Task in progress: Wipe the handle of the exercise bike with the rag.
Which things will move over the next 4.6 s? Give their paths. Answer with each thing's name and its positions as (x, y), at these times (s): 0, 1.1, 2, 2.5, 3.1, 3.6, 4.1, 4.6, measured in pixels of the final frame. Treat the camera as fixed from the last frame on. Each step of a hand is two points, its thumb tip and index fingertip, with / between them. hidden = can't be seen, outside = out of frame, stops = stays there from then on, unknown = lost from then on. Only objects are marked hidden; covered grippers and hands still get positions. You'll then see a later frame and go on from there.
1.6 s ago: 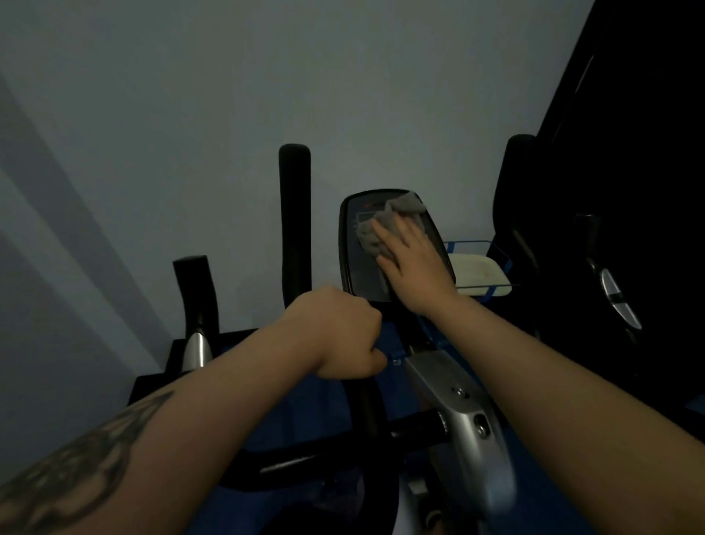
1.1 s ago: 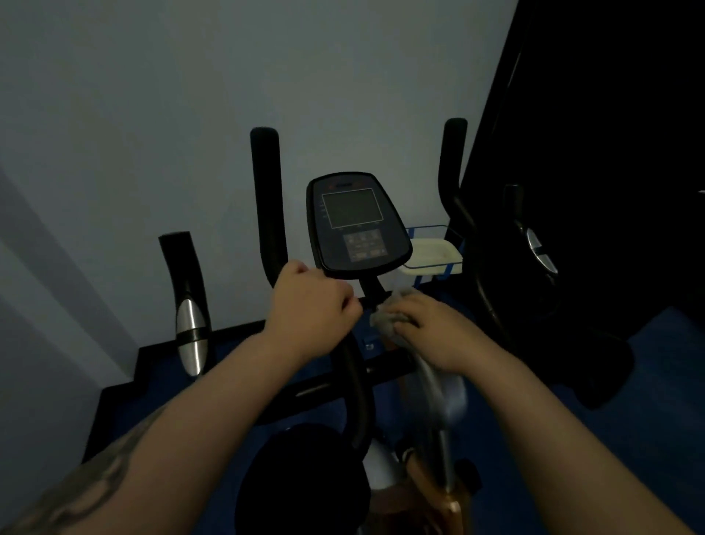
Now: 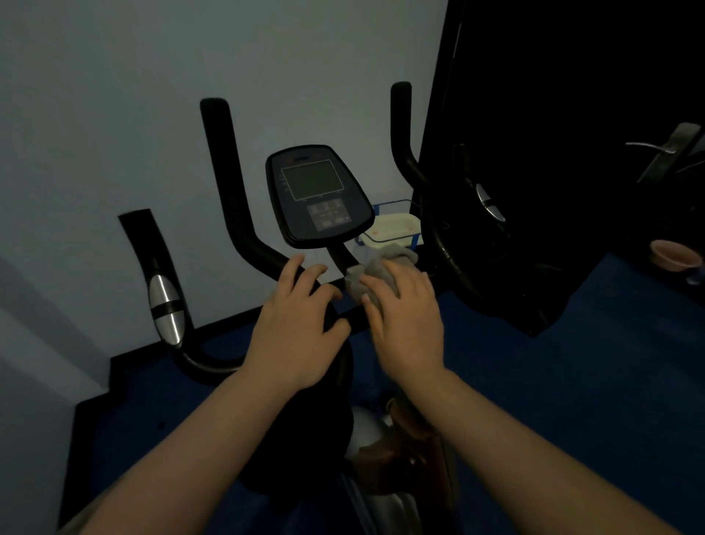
gray cleaning rag: (377, 275) (305, 269) (332, 299) (363, 294) (390, 279) (402, 283) (401, 286) (409, 278)
left hand: (346, 313)/(343, 293) (294, 336)/(300, 311) (291, 338)/(297, 312) (292, 339)/(300, 311) (293, 338)/(300, 311) (293, 338)/(301, 312) (295, 348)/(291, 311) (303, 339)/(301, 322)
right hand: (369, 296)/(366, 278) (295, 268)/(277, 245) (337, 321)/(313, 299) (374, 290)/(352, 265) (394, 296)/(387, 266) (389, 314)/(379, 283) (394, 316)/(385, 284) (393, 295)/(389, 270)

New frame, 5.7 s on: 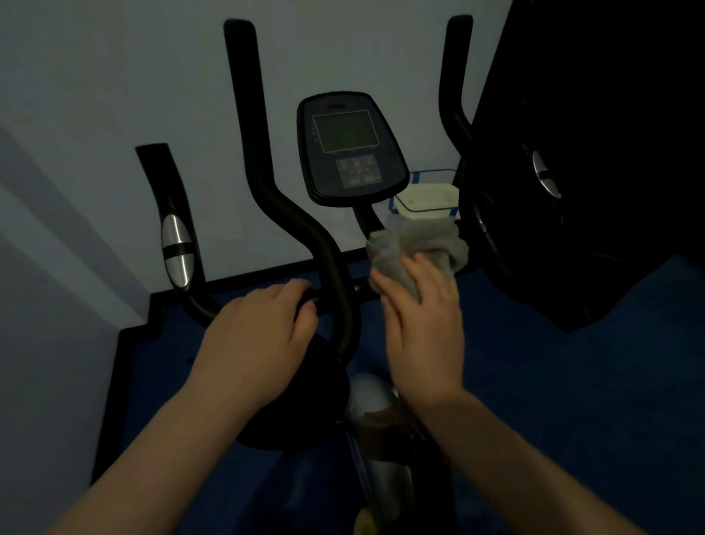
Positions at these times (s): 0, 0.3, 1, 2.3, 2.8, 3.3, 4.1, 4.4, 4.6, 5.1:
gray cleaning rag: (418, 250) (407, 250) (406, 251) (308, 351) (299, 382) (275, 381) (301, 241) (284, 243) (252, 299) (235, 308)
left hand: (311, 298)/(312, 273) (311, 298)/(314, 272) (311, 297)/(316, 278) (261, 335)/(283, 326) (255, 340)/(292, 340) (234, 272)/(244, 294) (228, 224)/(238, 229) (186, 223)/(192, 180) (201, 223)/(230, 200) (229, 235)/(203, 260)
right hand: (386, 295)/(376, 274) (402, 292)/(387, 261) (391, 246)/(386, 235) (317, 387)/(308, 331) (274, 434)/(283, 367) (262, 409)/(253, 358) (307, 246)/(296, 198) (288, 271)/(262, 230) (246, 304)/(234, 288) (214, 285)/(205, 289)

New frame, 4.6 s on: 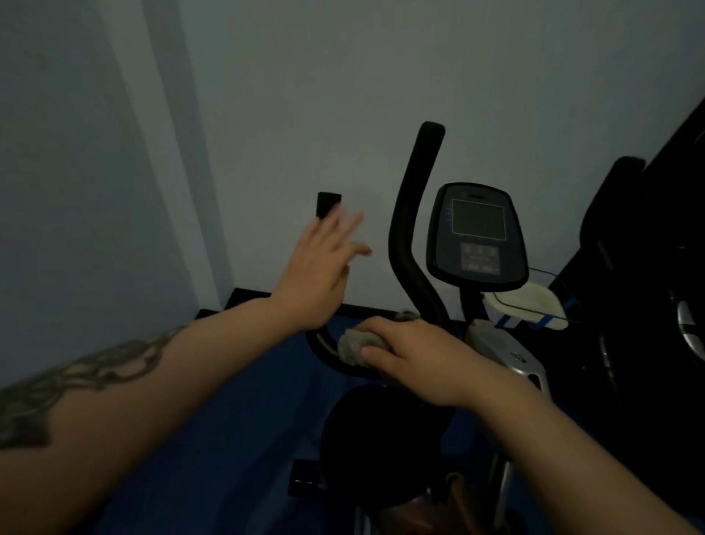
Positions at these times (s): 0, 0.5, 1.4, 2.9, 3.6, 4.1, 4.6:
gray cleaning rag: (363, 344) (348, 347) (340, 356) (359, 355) (335, 354) (339, 355) (339, 358)
left hand: (341, 262)/(369, 252) (359, 280)/(330, 294) (362, 282)/(338, 301) (356, 283)/(330, 297) stops
right hand: (360, 348)/(350, 328) (343, 323)/(325, 319) (331, 354)/(353, 362) (347, 365)/(365, 363) (317, 351)/(342, 350) (321, 353)/(342, 351) (319, 348)/(337, 354)

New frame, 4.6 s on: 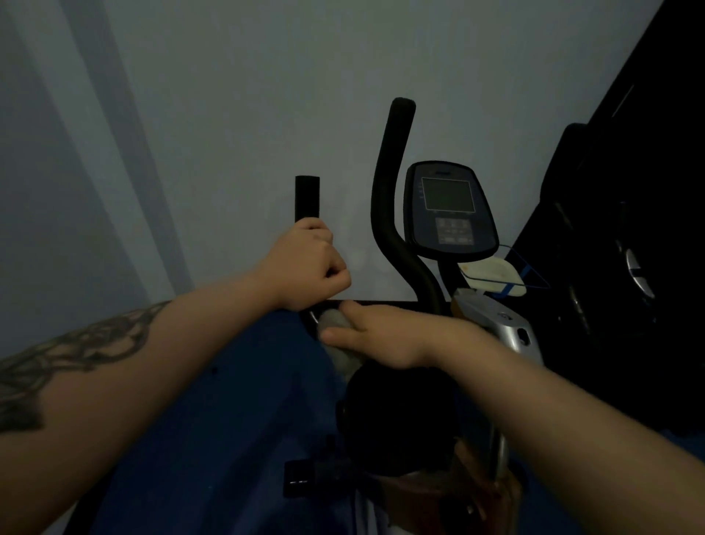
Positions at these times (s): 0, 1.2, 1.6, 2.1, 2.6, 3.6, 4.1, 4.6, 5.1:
gray cleaning rag: (339, 341) (354, 339) (357, 338) (358, 339) (355, 339) (328, 351) (350, 355) (312, 304) (314, 292)
left hand: (345, 262)/(318, 280) (345, 262)/(321, 279) (344, 261)/(319, 279) (344, 261)/(319, 280) (343, 261)/(317, 279) (295, 279)/(302, 232) (299, 286)/(302, 235) (321, 339)/(314, 300) (325, 356)/(313, 288)
right hand: (319, 333)/(335, 338) (334, 338)/(358, 343) (344, 341)/(364, 343) (342, 348)/(364, 344) (335, 336)/(358, 345) (310, 291)/(309, 313) (325, 314)/(331, 336) (294, 260)/(315, 265) (292, 247)/(313, 254)

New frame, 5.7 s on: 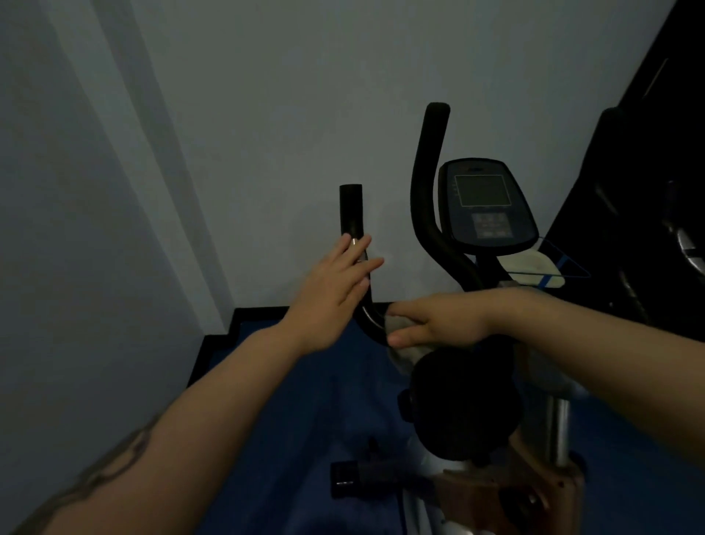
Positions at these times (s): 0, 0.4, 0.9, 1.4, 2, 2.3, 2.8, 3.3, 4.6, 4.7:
gray cleaning rag: (404, 341) (410, 335) (488, 280) (472, 281) (516, 313) (483, 295) (483, 312) (520, 324) (528, 320) (547, 324)
left hand: (365, 278)/(380, 255) (374, 279)/(387, 268) (435, 250)/(448, 263) (443, 302)/(426, 316) (458, 314)/(444, 320) (438, 321)/(431, 328) (445, 316)/(436, 325) (450, 315)/(439, 329) (453, 312)/(445, 334) (453, 312)/(445, 333)
right hand: (383, 340)/(385, 332) (399, 349)/(391, 329) (499, 229)/(485, 228) (475, 256)/(467, 271) (507, 315)/(493, 310) (488, 280)/(483, 292) (487, 304)/(481, 301) (519, 302)/(507, 310) (529, 299)/(516, 294) (543, 317)/(523, 302)

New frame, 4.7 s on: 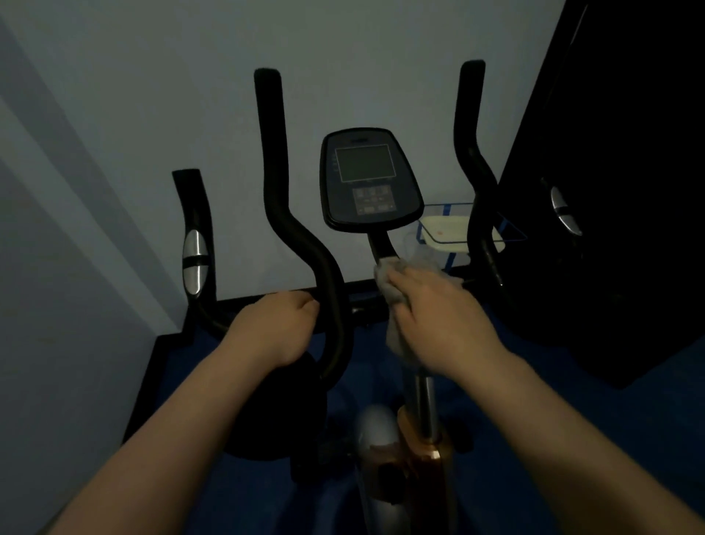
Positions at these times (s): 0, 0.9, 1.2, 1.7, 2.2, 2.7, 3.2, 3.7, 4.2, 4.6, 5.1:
gray cleaning rag: (403, 301) (404, 317) (389, 306) (377, 307) (371, 322) (391, 306) (404, 303) (415, 312) (349, 303) (312, 336) (286, 347)
left hand: (310, 297)/(310, 320) (309, 296)/(310, 323) (295, 298)/(302, 310) (341, 282)/(324, 316) (325, 287)/(318, 300) (320, 290)/(315, 307) (320, 290)/(314, 310) (318, 289)/(310, 314) (308, 324)/(322, 314) (248, 343)/(274, 317) (237, 373)/(257, 329)
right hand: (395, 294)/(384, 279) (383, 293)/(385, 269) (381, 266)/(379, 270) (379, 261)/(379, 263) (357, 272)/(362, 284) (398, 264)/(397, 283) (418, 269)/(415, 281) (407, 315)/(417, 282) (369, 280)/(347, 278) (285, 348)/(275, 321) (289, 355)/(281, 329)

